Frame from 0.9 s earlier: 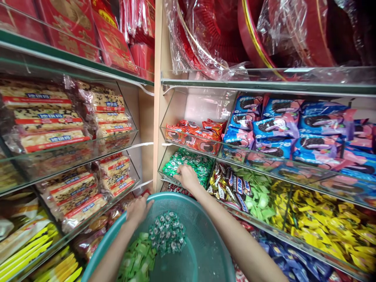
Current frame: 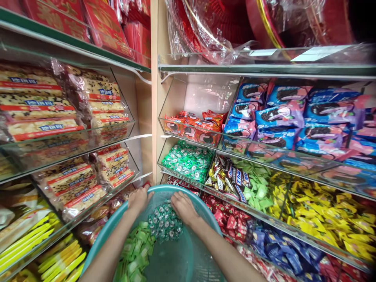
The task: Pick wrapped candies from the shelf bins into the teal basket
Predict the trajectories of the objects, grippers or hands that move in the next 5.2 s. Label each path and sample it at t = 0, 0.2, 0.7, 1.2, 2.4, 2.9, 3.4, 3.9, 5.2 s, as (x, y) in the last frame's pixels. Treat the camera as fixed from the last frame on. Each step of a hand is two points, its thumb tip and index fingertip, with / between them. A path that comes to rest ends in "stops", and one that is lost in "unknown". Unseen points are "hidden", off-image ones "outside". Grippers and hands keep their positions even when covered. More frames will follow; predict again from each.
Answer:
teal plastic basket: (157, 241) (157, 241) (157, 238) (161, 234) (160, 236) (159, 236) (159, 239) (159, 241) (160, 235)
right hand: (172, 202)/(173, 205) (172, 203)/(173, 206) (173, 204)/(173, 208) (168, 187)/(174, 190) (180, 165)/(177, 167) (174, 202)/(173, 202) (187, 210)/(184, 212) (189, 213)/(185, 214) (184, 162)/(185, 160)

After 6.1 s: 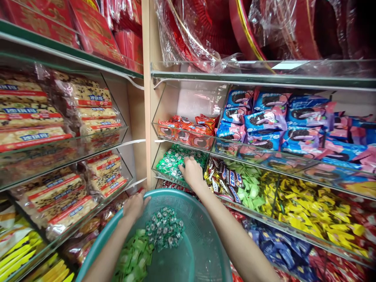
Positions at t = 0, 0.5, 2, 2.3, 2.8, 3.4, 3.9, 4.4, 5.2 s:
teal plastic basket: (155, 244) (154, 251) stops
right hand: (180, 166)/(183, 163) (167, 199)/(163, 206) unknown

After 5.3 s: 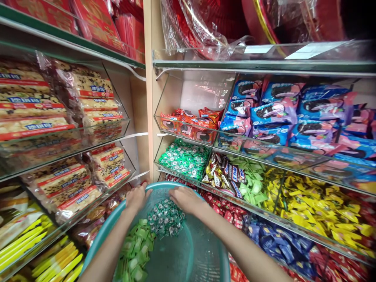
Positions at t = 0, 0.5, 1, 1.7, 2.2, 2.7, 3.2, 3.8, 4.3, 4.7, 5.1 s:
right hand: (173, 195)/(172, 196) (175, 152)/(177, 150) (173, 147)/(173, 148) (173, 198)/(172, 202) (178, 211)/(177, 216) (169, 211)/(168, 214) (162, 202)/(164, 206) (170, 163)/(174, 160) (177, 163)/(176, 162) (178, 156)/(177, 158) (161, 196)/(165, 198)

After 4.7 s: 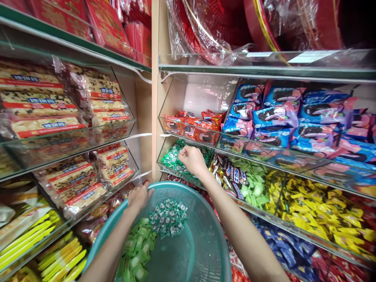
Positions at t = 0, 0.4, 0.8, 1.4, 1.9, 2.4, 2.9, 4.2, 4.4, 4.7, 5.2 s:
green and white wrapped candy: hidden hidden hidden hidden hidden hidden hidden (168, 155) (160, 157) (162, 186) (167, 211)
right hand: (180, 156)/(180, 158) (164, 195)/(167, 197) (175, 200)/(176, 201) (185, 202)/(183, 204) (184, 202)/(183, 204) (186, 208)/(185, 210) (188, 210)/(184, 211) (170, 156)/(172, 154) (163, 158)/(164, 155) (164, 191)/(163, 187) (168, 213)/(165, 209)

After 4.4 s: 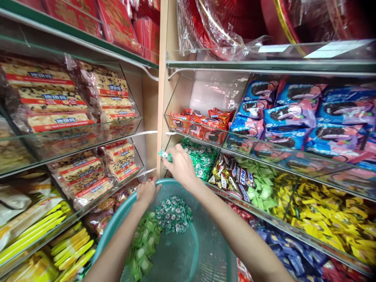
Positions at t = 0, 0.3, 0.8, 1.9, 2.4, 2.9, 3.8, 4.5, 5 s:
green and white wrapped candy: (165, 155) (167, 184) (170, 208) hidden hidden hidden hidden hidden hidden
green and white wrapped candy: hidden hidden hidden hidden (180, 158) (164, 180) hidden hidden hidden
right hand: (168, 156)/(170, 153) (168, 189)/(168, 184) (171, 211)/(168, 206) (179, 162)/(179, 157) (179, 162)/(179, 157) (167, 183)/(167, 178) (185, 204)/(187, 198) (183, 157)/(184, 154) (180, 156)/(184, 155)

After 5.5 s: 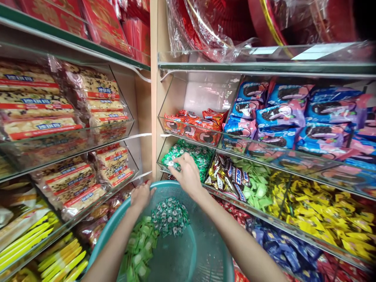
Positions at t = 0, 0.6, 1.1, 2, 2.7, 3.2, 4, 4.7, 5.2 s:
teal plastic basket: (161, 237) (159, 239) (159, 237) (159, 237) (159, 239) (159, 243) (160, 246) (160, 242) (159, 240)
green and white wrapped candy: (173, 164) (173, 204) hidden hidden hidden hidden hidden hidden hidden
right hand: (170, 166)/(172, 162) (173, 208)/(173, 202) (166, 205)/(165, 196) (184, 156)/(182, 156) (176, 161)/(174, 161) (163, 209)/(163, 211) (165, 216)/(167, 217) (177, 161)/(177, 160) (171, 159)/(177, 157)

